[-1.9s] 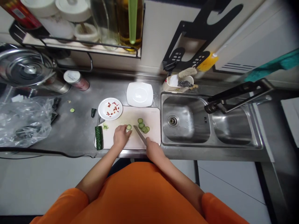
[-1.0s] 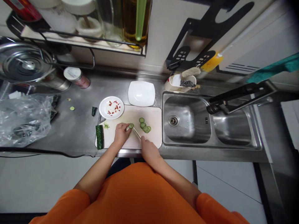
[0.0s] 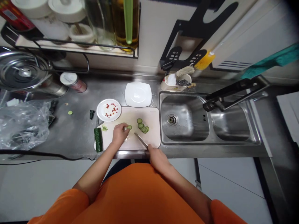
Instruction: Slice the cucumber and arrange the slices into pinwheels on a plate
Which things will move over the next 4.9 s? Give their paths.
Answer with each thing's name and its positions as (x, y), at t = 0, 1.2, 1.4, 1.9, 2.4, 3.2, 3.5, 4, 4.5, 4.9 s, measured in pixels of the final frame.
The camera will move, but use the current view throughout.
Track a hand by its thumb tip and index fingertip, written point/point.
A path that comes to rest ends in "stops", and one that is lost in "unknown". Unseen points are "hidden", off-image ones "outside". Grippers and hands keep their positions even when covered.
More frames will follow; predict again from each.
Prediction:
small kitchen knife: (142, 141) (144, 139) (144, 139) (144, 139) (143, 138) (138, 135) (137, 135) (143, 139) stops
round cucumber slice: (129, 127) (116, 125) (116, 125) (116, 125) (116, 125) (116, 125) (116, 125) (116, 125) hidden hidden
round cucumber slice: hidden (138, 121) (131, 124) (132, 127) (131, 127) (131, 127) (130, 127) (131, 127) (116, 125) (115, 125)
left hand: (128, 128)/(128, 127) (136, 120)/(136, 120) (131, 124)/(130, 119) (130, 129)/(133, 125) (130, 129)/(128, 126) (130, 129)/(130, 126) (129, 129)/(129, 126) (130, 128)/(129, 128) (113, 126)/(112, 125) (135, 126)/(135, 124)
right hand: (155, 155)/(149, 151) (157, 151)/(151, 147) (157, 151)/(151, 147) (156, 151)/(150, 147) (153, 151)/(148, 146) (147, 145)/(142, 142) (146, 145)/(141, 142) (156, 152)/(149, 148) stops

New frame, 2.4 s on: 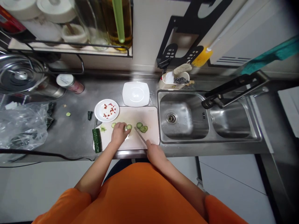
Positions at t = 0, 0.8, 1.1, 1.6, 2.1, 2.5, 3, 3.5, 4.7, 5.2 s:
small kitchen knife: (142, 138) (136, 135) (135, 135) (142, 139) (142, 139) (141, 140) (142, 140) (141, 139) (136, 134) (138, 136)
round cucumber slice: (129, 127) (129, 127) (129, 127) (130, 127) (114, 125) stops
round cucumber slice: hidden hidden hidden hidden hidden hidden (140, 124) (129, 126) stops
left hand: (129, 129)/(127, 126) (128, 129)/(128, 126) (128, 129)/(128, 126) (128, 128)/(128, 128) (111, 126)/(111, 125) (133, 126)/(133, 124) (138, 127)/(138, 124) (127, 126)/(128, 125) (126, 129)/(128, 125) (126, 129)/(128, 126)
right hand: (152, 150)/(147, 145) (145, 144)/(141, 142) (144, 145)/(140, 142) (154, 152)/(148, 147) (155, 151)/(149, 147) (154, 150)/(148, 147) (154, 151)/(149, 147) (153, 151)/(149, 147) (145, 145)/(141, 142) (148, 148)/(143, 144)

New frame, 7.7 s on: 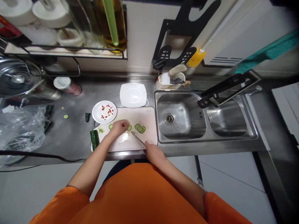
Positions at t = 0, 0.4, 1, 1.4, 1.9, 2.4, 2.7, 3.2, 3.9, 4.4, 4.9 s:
small kitchen knife: (139, 139) (139, 139) (134, 135) (134, 135) (133, 136) (138, 139) (138, 140) (138, 140) (138, 139) (140, 138) (138, 136)
round cucumber slice: (129, 128) (127, 128) (127, 128) (127, 128) (127, 128) (125, 128) (112, 127) stops
round cucumber slice: hidden hidden hidden hidden hidden hidden hidden hidden (132, 128) (125, 128) (127, 128)
left hand: (128, 127)/(129, 126) (125, 129)/(125, 125) (125, 130)/(126, 126) (125, 130)/(126, 126) (125, 130)/(126, 127) (123, 129)/(123, 128) (110, 127)/(109, 127) (132, 127)/(133, 124) (132, 127)/(133, 127) (126, 127)/(124, 125) (127, 129)/(126, 126)
right hand: (152, 151)/(146, 147) (150, 151)/(146, 147) (143, 146)/(139, 140) (142, 145)/(139, 141) (142, 146)/(138, 142) (150, 152)/(145, 148) (150, 151)/(145, 148) (150, 151)/(145, 147) (151, 151)/(145, 147) (151, 151)/(146, 146) (148, 148)/(143, 143)

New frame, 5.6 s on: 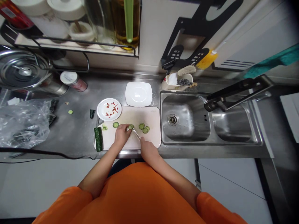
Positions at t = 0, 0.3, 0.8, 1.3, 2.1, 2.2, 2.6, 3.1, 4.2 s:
small kitchen knife: (137, 135) (137, 135) (137, 135) (141, 139) stops
round cucumber slice: (131, 127) (131, 127) (131, 127) (132, 127) (117, 125) stops
round cucumber slice: hidden hidden hidden hidden hidden hidden (141, 127) (134, 127) (130, 128)
left hand: (130, 128)/(130, 125) (130, 128)/(130, 125) (130, 129)/(130, 125) (130, 128)/(130, 127) (124, 124)/(124, 121) (133, 125)/(134, 122) (139, 128)/(139, 125) (131, 127)/(133, 126) (129, 131)/(128, 126)
right hand: (146, 146)/(142, 143) (146, 146)/(142, 143) (145, 145)/(141, 142) (152, 151)/(147, 147) stops

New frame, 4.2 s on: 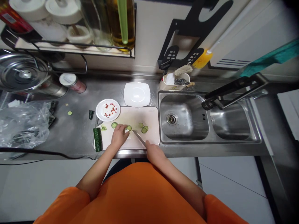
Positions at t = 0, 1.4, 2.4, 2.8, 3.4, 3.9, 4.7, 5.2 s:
small kitchen knife: (141, 138) (136, 135) (140, 140) (141, 140) (142, 141) (141, 139) (140, 135) (134, 132)
round cucumber slice: (128, 128) (130, 127) (124, 126) (115, 125) stops
round cucumber slice: hidden hidden hidden hidden (145, 130) (135, 128) (128, 126) (129, 126)
left hand: (128, 131)/(127, 126) (129, 129)/(129, 126) (123, 126)/(121, 127) (113, 125)/(112, 124) (142, 130)/(145, 129) (134, 127)/(134, 127) (127, 128)/(128, 125) (128, 128)/(128, 125)
right hand: (151, 151)/(147, 146) (144, 146)/(140, 143) (152, 153)/(147, 149) (153, 152)/(147, 148) (152, 152)/(147, 147) (153, 152)/(148, 147) (150, 148)/(146, 142) (143, 144)/(139, 140)

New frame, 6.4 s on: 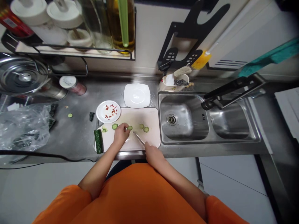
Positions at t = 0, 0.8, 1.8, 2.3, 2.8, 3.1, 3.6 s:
small kitchen knife: (140, 139) (140, 140) (141, 138) (139, 137) (136, 135) (135, 134) (138, 138)
round cucumber slice: (130, 128) (115, 126) stops
round cucumber slice: (146, 129) (146, 129) (129, 127) stops
left hand: (129, 128)/(128, 128) (135, 126)/(135, 122) (127, 128)/(128, 125) (129, 130)/(129, 127) stops
right hand: (151, 152)/(146, 148) (152, 152)/(147, 148) (153, 152)/(147, 147) (149, 150)/(145, 145) (144, 146)/(141, 142) (144, 145)/(140, 142) (148, 151)/(144, 147)

